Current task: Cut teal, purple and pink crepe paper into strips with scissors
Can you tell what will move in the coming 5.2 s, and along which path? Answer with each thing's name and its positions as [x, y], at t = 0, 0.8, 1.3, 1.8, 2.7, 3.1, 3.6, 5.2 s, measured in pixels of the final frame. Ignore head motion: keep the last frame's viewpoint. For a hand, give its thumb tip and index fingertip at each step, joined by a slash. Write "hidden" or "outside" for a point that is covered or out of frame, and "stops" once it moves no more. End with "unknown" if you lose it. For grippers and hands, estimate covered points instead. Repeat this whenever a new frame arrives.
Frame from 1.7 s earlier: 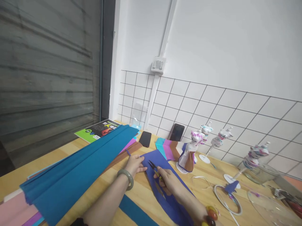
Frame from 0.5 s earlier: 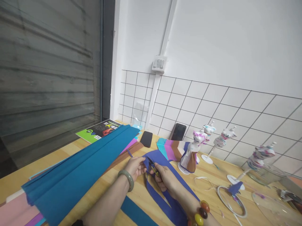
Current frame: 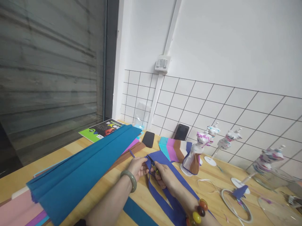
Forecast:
yellow and black thread snips: [154, 165] [153, 164] [152, 162] [152, 162] [223, 201] outside outside [228, 218]
large purple crepe paper sheet: [180, 183] [180, 182] [179, 182] [180, 183] [202, 217] [201, 219] [211, 222] [180, 203]
purple crepe paper strip: [161, 201] [161, 201] [161, 202] [161, 201] [174, 201] [178, 202] [162, 223] [162, 223]
left hand: [150, 158]/[148, 160] [149, 159]/[148, 159] [149, 159]/[149, 159] [149, 159]/[149, 160] [143, 154]/[141, 152] [140, 153]/[136, 145] [141, 154]/[138, 141] [158, 163]/[159, 156]
right hand: [155, 160]/[152, 171] [154, 160]/[153, 172] [154, 160]/[152, 171] [154, 160]/[152, 171] [218, 217]/[230, 217] outside outside outside/[218, 225]

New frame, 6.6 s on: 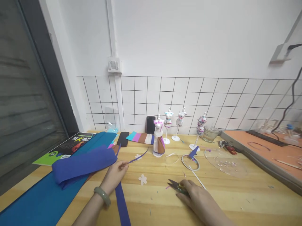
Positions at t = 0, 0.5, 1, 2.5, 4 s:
purple crepe paper strip: [122, 206] [122, 206] outside outside [180, 213]
left hand: [131, 165]/[130, 163] [128, 163]/[130, 162] [157, 199]/[160, 197] outside [135, 218]/[140, 207]

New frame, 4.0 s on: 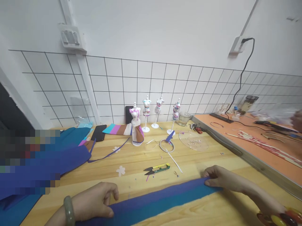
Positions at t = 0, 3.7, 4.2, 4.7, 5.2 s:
purple crepe paper strip: [153, 196] [158, 194] [158, 194] [160, 198] [160, 202]
left hand: [109, 214]/[116, 201] [106, 209]/[114, 198] [106, 210]/[113, 200] [101, 214]/[107, 203] [109, 209]/[106, 205]
right hand: [204, 184]/[209, 186] [221, 194]/[228, 197] [220, 187]/[227, 194] [219, 193]/[228, 201] [219, 196]/[229, 200]

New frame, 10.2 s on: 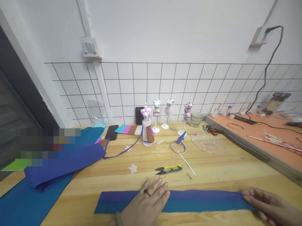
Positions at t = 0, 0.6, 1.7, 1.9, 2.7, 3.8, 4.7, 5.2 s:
yellow and black thread snips: [169, 169] [169, 169] [167, 169] [165, 165] [180, 151] [183, 155] stops
purple crepe paper strip: [174, 195] [159, 185] [164, 182] [163, 182] [162, 181] [159, 180] stops
left hand: [163, 217]/[172, 194] [156, 220]/[159, 187] [154, 196]/[164, 187] [155, 197]/[161, 188] [153, 197]/[162, 188] [152, 196]/[161, 186] [152, 188]/[158, 187] [152, 188]/[158, 186]
right hand: [240, 194]/[244, 202] [221, 180]/[224, 184] [173, 171]/[171, 171] [172, 166]/[172, 170] [184, 154]/[185, 161] [178, 177]/[181, 179] [193, 177]/[190, 177] [203, 176]/[195, 173]

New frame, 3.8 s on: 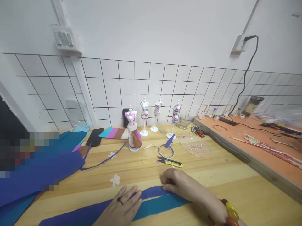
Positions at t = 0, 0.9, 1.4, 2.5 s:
purple crepe paper strip: [144, 194] [142, 195] [143, 194] [135, 198]
left hand: [134, 215]/[145, 201] [134, 206]/[142, 203] [134, 206]/[141, 202] [135, 215]/[138, 210]
right hand: [164, 188]/[168, 190] [180, 186]/[177, 186] [190, 184]/[182, 182] [197, 209]/[197, 207]

